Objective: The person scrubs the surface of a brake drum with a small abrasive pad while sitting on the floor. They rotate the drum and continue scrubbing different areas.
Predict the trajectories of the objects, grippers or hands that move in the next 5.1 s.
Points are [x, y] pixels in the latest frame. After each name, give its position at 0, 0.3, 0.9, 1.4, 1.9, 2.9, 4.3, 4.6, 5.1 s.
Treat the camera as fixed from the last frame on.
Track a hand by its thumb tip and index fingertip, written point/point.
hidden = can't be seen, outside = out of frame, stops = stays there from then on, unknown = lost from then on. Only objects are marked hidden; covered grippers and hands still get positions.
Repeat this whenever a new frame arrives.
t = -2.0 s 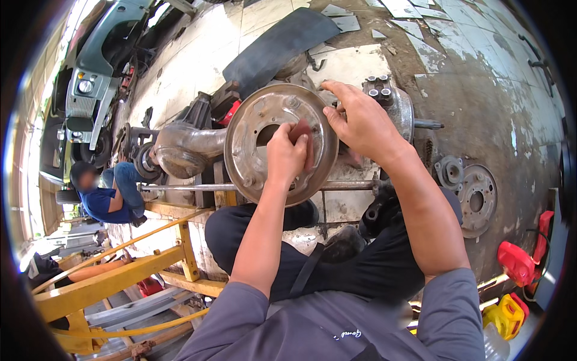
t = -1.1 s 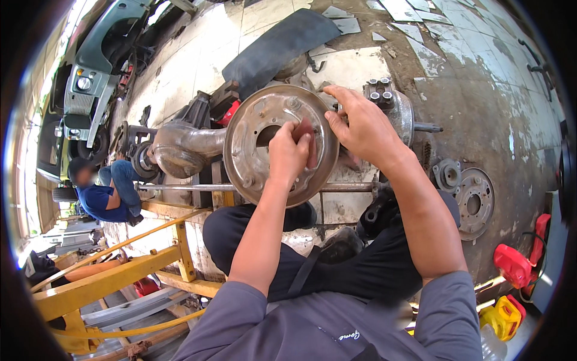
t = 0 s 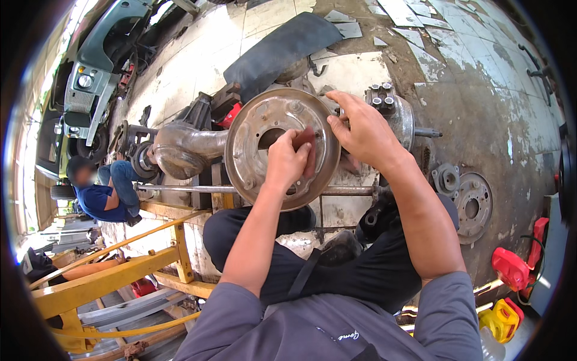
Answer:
reddish-brown abrasive pad: [307, 148] [277, 130] [318, 115] [316, 133] [341, 132] [340, 121] [329, 133] [320, 132] [331, 129]
left hand: [306, 145]/[299, 133] [280, 125]/[274, 112] [302, 96]/[310, 96] [301, 103]/[318, 102] [275, 91]/[275, 87] [232, 79]/[237, 76] [210, 87]/[210, 87] [223, 89]/[218, 88] [257, 128]/[249, 118]
right hand: [332, 117]/[331, 95] [331, 117]/[330, 100] [330, 123]/[329, 112] [323, 126]/[308, 122] [340, 135]/[342, 109] [343, 126]/[340, 115] [334, 128]/[326, 126] [327, 126]/[319, 125] [337, 123]/[329, 122]

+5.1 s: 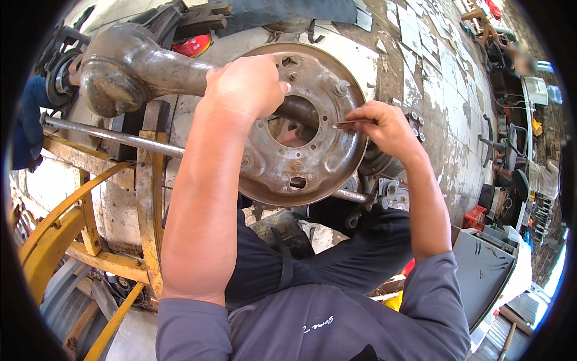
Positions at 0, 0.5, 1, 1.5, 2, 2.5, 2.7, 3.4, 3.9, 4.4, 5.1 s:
reddish-brown abrasive pad: [350, 125] [360, 127] [356, 137] [358, 124] [359, 130] [354, 121] [359, 133] [353, 122] [369, 115] [352, 125] [363, 119]
left hand: [282, 89]/[262, 65] [285, 85]/[264, 60] [280, 75]/[263, 54] [284, 93]/[266, 66] [279, 95]/[263, 61] [281, 91]/[271, 61] [283, 88]/[270, 58] [287, 82]/[268, 57] [278, 79]/[256, 52] [286, 80]/[265, 49] [280, 83]/[262, 52]
right hand: [360, 123]/[351, 117] [363, 131]/[357, 120] [357, 134]/[357, 125] [357, 125]/[360, 118] [360, 130]/[359, 125] [357, 121]/[358, 117] [357, 130]/[359, 126] [354, 121]/[356, 116] [371, 114]/[372, 108] [355, 123]/[356, 118] [362, 117]/[363, 111]

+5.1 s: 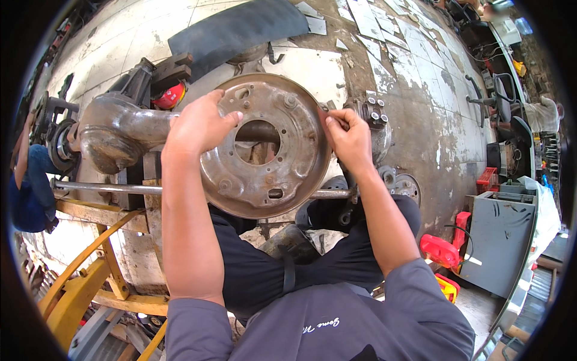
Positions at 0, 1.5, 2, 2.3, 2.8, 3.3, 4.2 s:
reddish-brown abrasive pad: [327, 121] [313, 120] [316, 130] [321, 127] [304, 130] [308, 126] [307, 125]
left hand: [238, 115]/[219, 92] [246, 110]/[222, 84] [250, 108]/[227, 82] stops
right hand: [325, 119]/[325, 114] [318, 122]/[312, 116] [322, 129]/[316, 123] [326, 127]/[320, 121] [310, 128]/[305, 122] [312, 125]/[307, 119] [311, 123]/[306, 116]

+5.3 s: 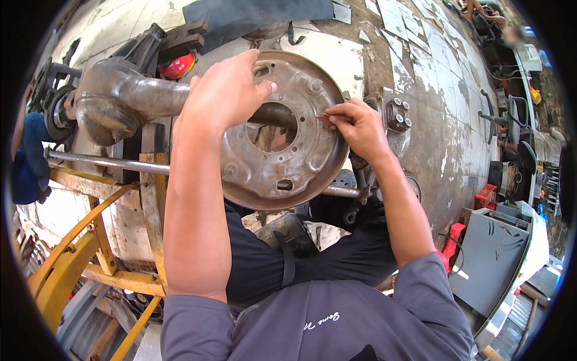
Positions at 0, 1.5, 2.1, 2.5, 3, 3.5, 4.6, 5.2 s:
reddish-brown abrasive pad: [328, 120] [336, 142] [331, 143] [333, 135] [338, 130] [337, 132] [339, 133] [334, 151]
left hand: [269, 86]/[247, 55] [266, 87]/[244, 55] [268, 85]/[247, 54] [266, 83]/[250, 52] [271, 91]/[252, 60] [274, 94]/[257, 66] [266, 94]/[250, 59] [265, 92]/[248, 56]
right hand: [334, 118]/[331, 110] [339, 123]/[344, 122] [343, 122]/[347, 124] [344, 116]/[348, 117] [343, 113]/[346, 114] [342, 117]/[345, 119] [345, 120]/[345, 120] [338, 134]/[340, 137]

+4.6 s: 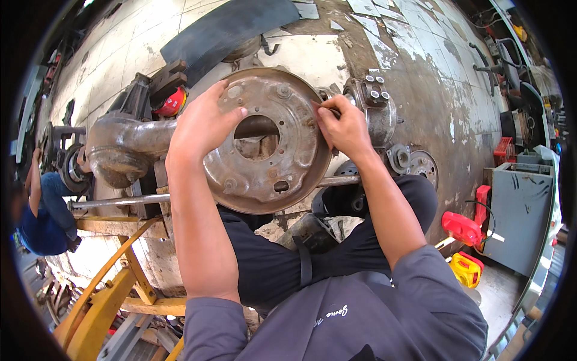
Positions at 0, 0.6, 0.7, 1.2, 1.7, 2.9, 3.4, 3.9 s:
reddish-brown abrasive pad: [323, 125] [322, 143] [323, 130] [318, 133] [318, 148] [314, 99] [305, 99] [324, 108]
left hand: [241, 110]/[221, 83] [239, 108]/[218, 81] [240, 108]/[219, 81] [238, 108]/[217, 82] [239, 107]/[218, 80] [310, 118]/[298, 86] [296, 95]/[287, 78] [234, 64]/[215, 57]
right hand: [324, 111]/[326, 110] [321, 126]/[324, 128] [323, 113]/[326, 115] [320, 117]/[324, 117] [321, 126]/[326, 127] [328, 79]/[324, 85] [340, 112]/[334, 99] [331, 120]/[333, 108]

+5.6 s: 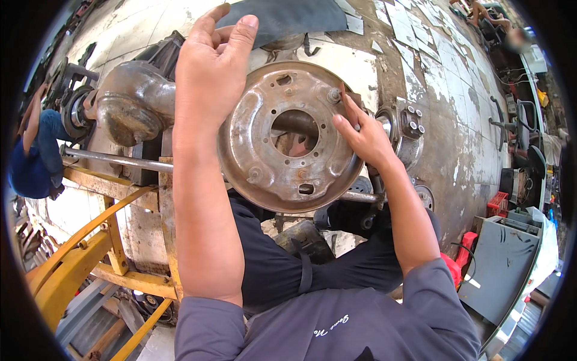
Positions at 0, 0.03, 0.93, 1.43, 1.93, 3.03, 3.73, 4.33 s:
round metal brake drum plate: [291, 137] [292, 136] [295, 132] [294, 133] [294, 132] [287, 132] [271, 132] [273, 130]
reddish-brown abrasive pad: [348, 106] [349, 104] [356, 113] [351, 107] [356, 119] [382, 112] [348, 116] [342, 151]
left hand: [252, 15]/[227, 12] [255, 16]/[229, 12] [259, 15]/[230, 9] [264, 16]/[239, 11] [250, 83]/[220, 62] [235, 113]/[218, 96] [243, 114]/[217, 92] [244, 113]/[222, 94]
right hand: [334, 121]/[347, 98] [335, 121]/[348, 99] [338, 127]/[349, 103] [333, 126]/[344, 108] [339, 132]/[350, 111] [379, 121]/[370, 119] [334, 134]/[342, 111] [314, 177]/[342, 147]

